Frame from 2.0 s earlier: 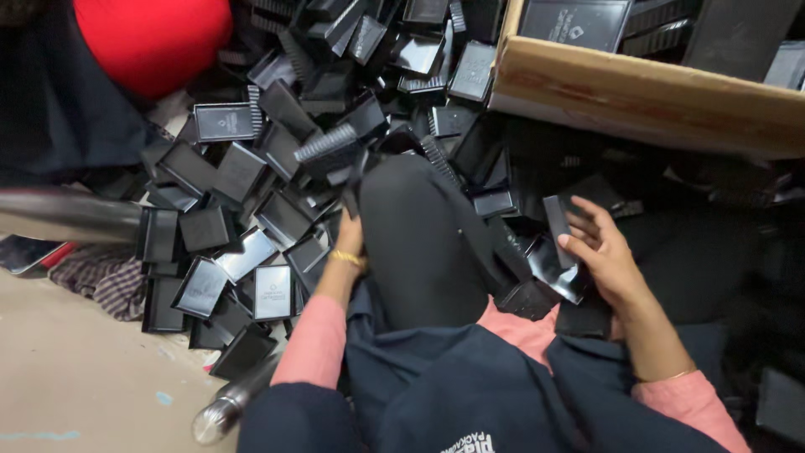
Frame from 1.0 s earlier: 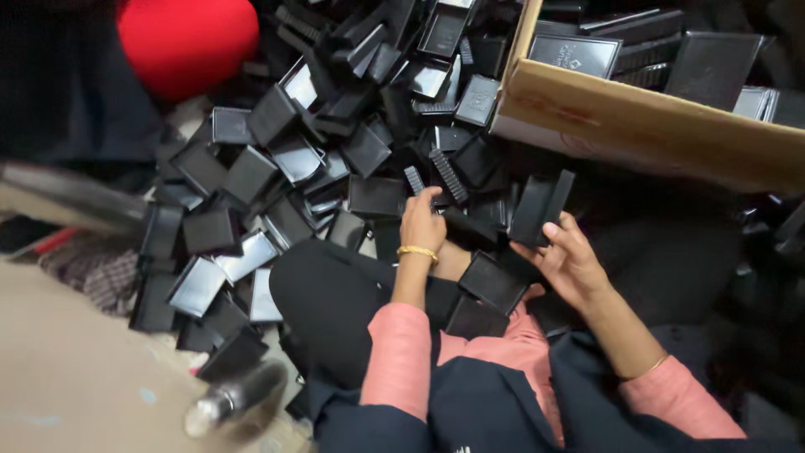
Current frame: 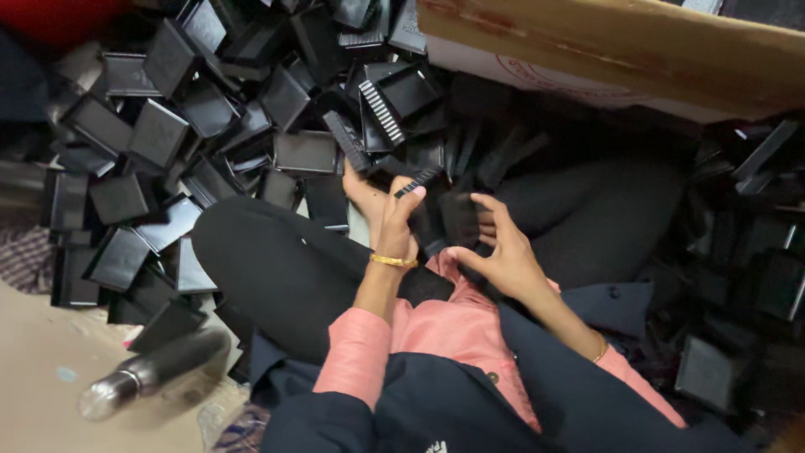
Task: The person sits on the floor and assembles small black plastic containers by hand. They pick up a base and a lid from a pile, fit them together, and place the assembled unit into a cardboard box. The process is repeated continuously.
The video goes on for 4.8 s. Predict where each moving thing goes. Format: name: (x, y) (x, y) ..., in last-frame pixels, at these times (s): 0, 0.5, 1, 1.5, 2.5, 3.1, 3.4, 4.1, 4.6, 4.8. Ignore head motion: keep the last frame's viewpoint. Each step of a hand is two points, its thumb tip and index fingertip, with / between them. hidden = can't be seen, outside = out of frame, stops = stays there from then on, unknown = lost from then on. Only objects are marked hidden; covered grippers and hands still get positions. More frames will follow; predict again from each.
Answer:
black plastic container lid: (459, 220) (422, 204) (414, 239) (508, 56) hidden hidden hidden hidden hidden hidden
black plastic container base: (424, 211) (408, 207) (409, 244) (509, 64) hidden hidden hidden hidden hidden hidden
black plastic container lid: hidden hidden hidden hidden (431, 214) (413, 233) (399, 233) hidden hidden hidden
black plastic container base: hidden hidden hidden hidden (401, 219) (407, 237) (400, 228) hidden hidden hidden
black plastic container base: hidden hidden hidden hidden hidden hidden hidden (354, 146) (403, 215) (413, 222)
black plastic container lid: hidden hidden hidden hidden hidden (412, 171) (412, 171) (398, 165) (436, 199) (436, 222)
left hand: (417, 187)/(403, 173) (378, 157)/(346, 135) (356, 185)/(353, 159) (391, 177)/(397, 169) (387, 187)/(332, 154) (378, 187)/(364, 166) (353, 194)/(377, 199) (332, 153)/(308, 127) (391, 172)/(339, 145) (402, 174)/(343, 142)
right hand: (453, 253)/(477, 193) (420, 241)/(437, 186) (437, 259)/(423, 237) (533, 115)/(519, 104) (428, 233)/(442, 194) (418, 247)/(407, 220) (408, 257)/(418, 232) (402, 214)/(391, 164) (439, 258)/(442, 158) (440, 275)/(435, 182)

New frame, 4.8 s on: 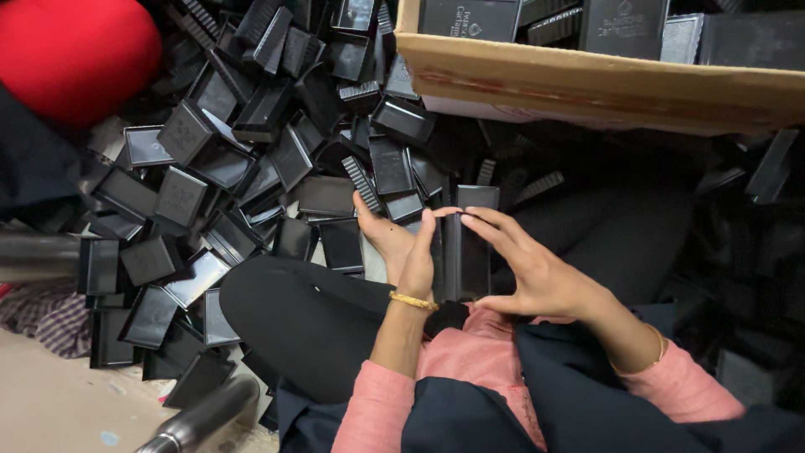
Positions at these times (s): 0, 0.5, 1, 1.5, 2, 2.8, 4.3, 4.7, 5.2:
black plastic container base: (447, 257) (455, 263) (465, 268) (455, 257) hidden hidden hidden hidden hidden
black plastic container lid: (472, 257) (484, 263) (483, 269) (455, 266) hidden hidden hidden hidden hidden
black plastic container base: hidden hidden hidden hidden hidden (321, 197) (326, 192) (339, 190) (358, 213)
black plastic container lid: hidden hidden hidden hidden hidden hidden hidden (356, 139) (383, 197)
left hand: (431, 211)/(372, 186) (441, 216)/(473, 212) (452, 219)/(483, 214) (416, 219)/(409, 241) (395, 197)/(387, 190) (400, 206)/(389, 184) (377, 171)/(370, 169) (315, 206)/(296, 185) (321, 191)/(346, 169)
right hand: (481, 308)/(466, 217) (494, 319)/(486, 225) (496, 320)/(488, 231) (470, 284)/(472, 254) (502, 127)/(497, 121) (464, 275)/(476, 238) (539, 96)/(520, 91) (358, 155)/(356, 134) (383, 216)/(381, 162)

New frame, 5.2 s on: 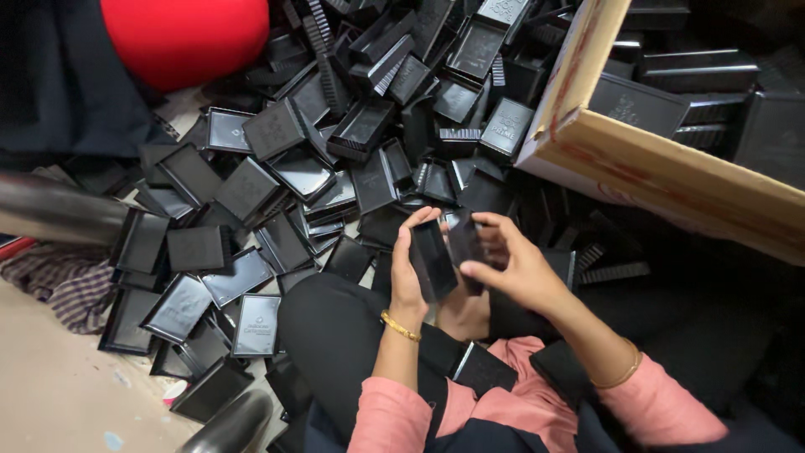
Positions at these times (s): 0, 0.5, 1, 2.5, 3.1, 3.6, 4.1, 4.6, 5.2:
black plastic container base: (431, 259) (448, 285) (453, 267) hidden hidden hidden hidden hidden hidden
black plastic container lid: (467, 252) (456, 284) (461, 266) hidden hidden hidden hidden hidden hidden
black plastic container base: hidden hidden hidden (436, 253) (445, 255) (462, 273) (661, 160) hidden hidden
black plastic container lid: hidden hidden hidden (495, 229) (460, 250) (461, 280) (661, 167) hidden hidden
black plastic container base: hidden hidden hidden hidden (395, 232) (395, 232) (403, 234) (399, 248) (451, 271)
black plastic container lid: hidden hidden hidden hidden hidden (494, 224) (494, 224) (492, 221) (463, 268)
left hand: (402, 228)/(429, 211) (415, 236)/(453, 239) (429, 243)/(455, 225) (397, 221)/(432, 209) (409, 227)/(439, 208) (435, 226)/(436, 236) (397, 222)/(381, 213) (376, 234)/(366, 220) (403, 234)/(444, 222)
right hand: (464, 272)/(471, 216) (464, 293)/(454, 252) (463, 283)/(465, 236) (483, 236)/(484, 200) (464, 277)/(471, 229) (478, 273)/(463, 261) (661, 195)/(646, 208) (498, 238)/(485, 204) (470, 310)/(482, 259)

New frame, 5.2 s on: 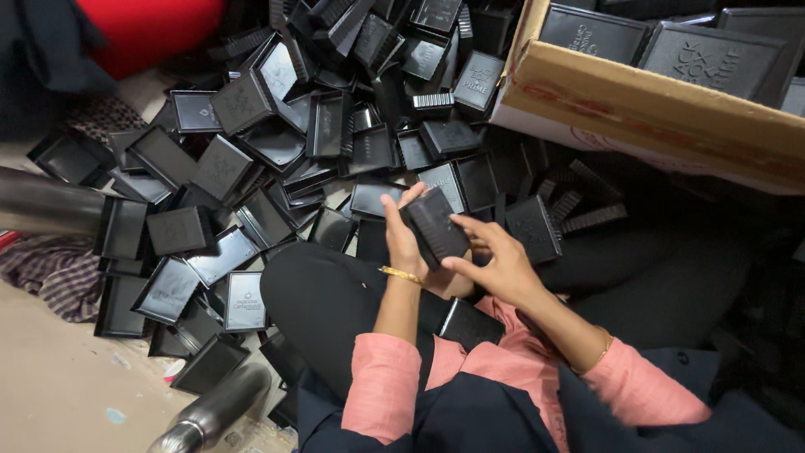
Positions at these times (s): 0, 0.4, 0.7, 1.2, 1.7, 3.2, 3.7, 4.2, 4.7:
black plastic container base: (429, 230) (441, 235) (446, 244) hidden hidden hidden hidden hidden hidden
black plastic container lid: (440, 225) (446, 231) (446, 251) hidden hidden hidden hidden hidden hidden
black plastic container base: (375, 199) (375, 199) (375, 199) (375, 200) (432, 236) (582, 179) hidden hidden hidden
black plastic container lid: (533, 229) (533, 229) (533, 229) (533, 229) (527, 238) (580, 179) hidden hidden hidden
black ribbed plastic container half: hidden hidden hidden hidden hidden (386, 205) (405, 217) (454, 261) (488, 212)
left hand: (380, 198)/(420, 184) (405, 194)/(432, 196) (410, 195)/(417, 211) (369, 198)/(347, 185) (399, 218)/(400, 202) (437, 205)/(432, 207) (380, 201)/(381, 192) (331, 195)/(303, 161) (401, 219)/(411, 201)
right hand: (448, 265)/(457, 214) (464, 254)/(455, 236) (459, 268)/(473, 259) (571, 208)/(582, 178) (525, 272)/(542, 219) (634, 220)/(631, 207) (494, 260)/(494, 219) (463, 295)/(455, 240) (483, 247)/(502, 194)

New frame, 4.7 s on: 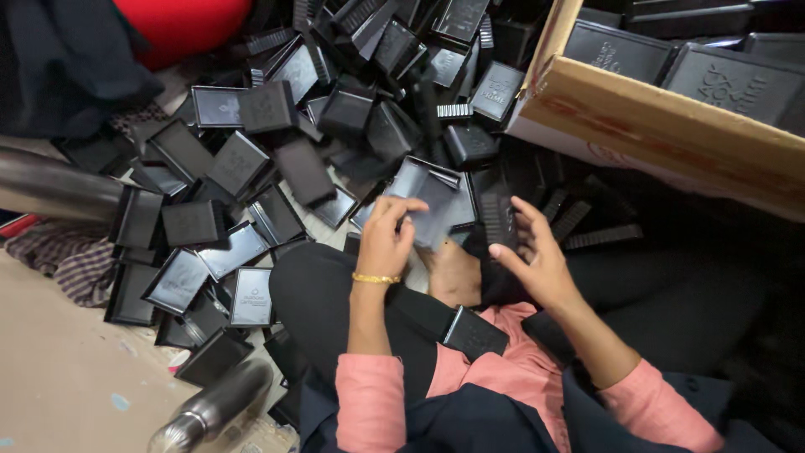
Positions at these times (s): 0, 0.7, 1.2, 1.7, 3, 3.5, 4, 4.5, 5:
black ribbed plastic container half: (498, 221) (470, 248) (459, 233) (452, 251) hidden hidden hidden hidden hidden
black plastic container base: (428, 211) (434, 233) (444, 237) (454, 242) hidden hidden hidden hidden hidden
black plastic container base: hidden hidden (433, 186) (433, 186) (440, 190) (396, 209) (500, 281) (534, 290) (541, 307)
black plastic container lid: hidden hidden hidden hidden (451, 258) (489, 221) (531, 259) (535, 291) (528, 310)
left hand: (410, 224)/(422, 206) (411, 215)/(421, 194) (414, 208)/(441, 191) (415, 204)/(416, 225) (424, 185)/(406, 176) (401, 214)/(382, 180) (479, 241)/(425, 209) (502, 232)/(516, 223) (498, 249)/(489, 267)
right hand: (492, 256)/(513, 204) (466, 277)/(474, 223) (460, 265)/(470, 216) (471, 265)/(466, 261) (470, 270)/(458, 234) (498, 260)/(494, 219) (518, 292)/(538, 246) (543, 340)/(550, 291) (552, 336)/(555, 304)

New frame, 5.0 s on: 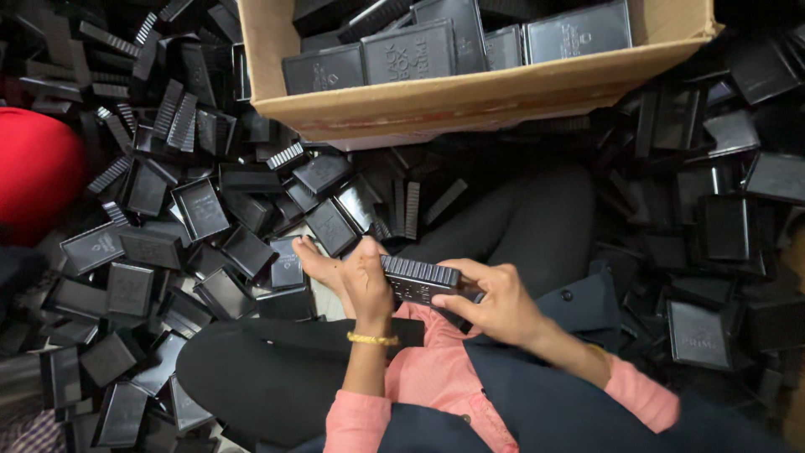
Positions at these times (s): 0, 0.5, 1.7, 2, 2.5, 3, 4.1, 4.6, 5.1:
black plastic container base: hidden hidden (454, 232) (470, 230) (487, 257) (448, 87) hidden hidden hidden
black plastic container lid: hidden hidden (580, 214) (493, 231) (484, 265) (447, 93) hidden hidden hidden
black plastic container base: hidden hidden (427, 195) (427, 195) (427, 195) (427, 195) (418, 222) (463, 225) (488, 244)
black plastic container lid: hidden hidden hidden hidden hidden hidden (599, 215) (476, 224) (486, 256)
left hand: (369, 243)/(383, 261) (416, 205)/(397, 181) (453, 230)/(452, 189) (443, 206)/(471, 185) (450, 210)/(446, 226) (406, 80)/(395, 96) (389, 199)/(414, 177) (428, 195)/(462, 176) (439, 204)/(432, 223)
right hand: (439, 296)/(437, 266) (699, 135)/(686, 117) (562, 248)/(612, 199) (489, 271)/(516, 211) (500, 281)/(483, 263) (587, 214)/(588, 186) (618, 229)/(634, 206) (482, 278)/(495, 222) (498, 276)/(497, 237)

